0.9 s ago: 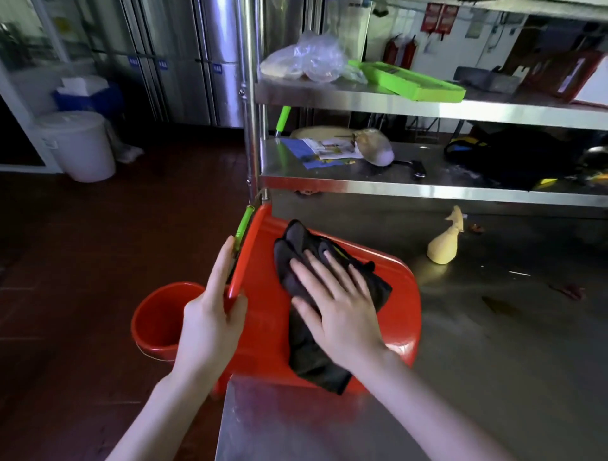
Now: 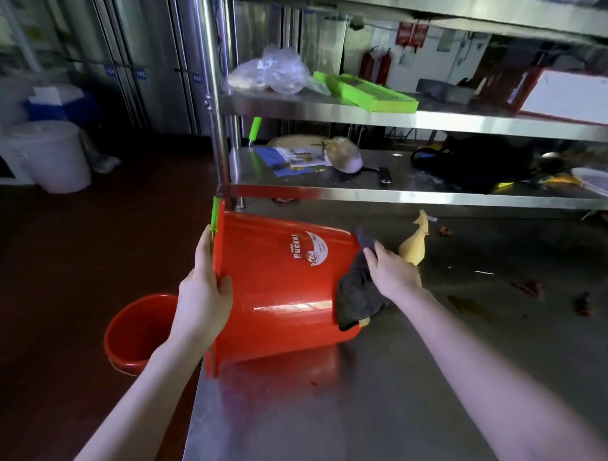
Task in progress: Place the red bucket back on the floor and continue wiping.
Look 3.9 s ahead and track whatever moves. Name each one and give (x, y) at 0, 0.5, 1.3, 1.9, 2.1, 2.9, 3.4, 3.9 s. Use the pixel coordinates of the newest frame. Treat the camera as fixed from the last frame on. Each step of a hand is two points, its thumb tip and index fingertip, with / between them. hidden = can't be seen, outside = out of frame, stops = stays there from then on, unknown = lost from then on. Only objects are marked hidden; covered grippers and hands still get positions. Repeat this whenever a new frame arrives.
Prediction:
red plastic bucket with green handle grip: (283, 287) (262, 265) (258, 263) (157, 272) (61, 291) (60, 452) (95, 455) (99, 440)
black wiping cloth: (360, 290) (367, 350) (367, 350) (367, 350) (367, 350) hidden hidden hidden
left hand: (224, 274)/(209, 223) (234, 263)/(259, 204) (232, 281)/(222, 273) (68, 307)/(50, 300) outside outside outside outside
right hand: (368, 250)/(371, 244) (299, 195)/(297, 171) (324, 255)/(334, 248) (232, 244)/(237, 215) (144, 264)/(154, 234) (121, 418)/(142, 398) (146, 425)/(154, 411) (141, 452)/(145, 449)

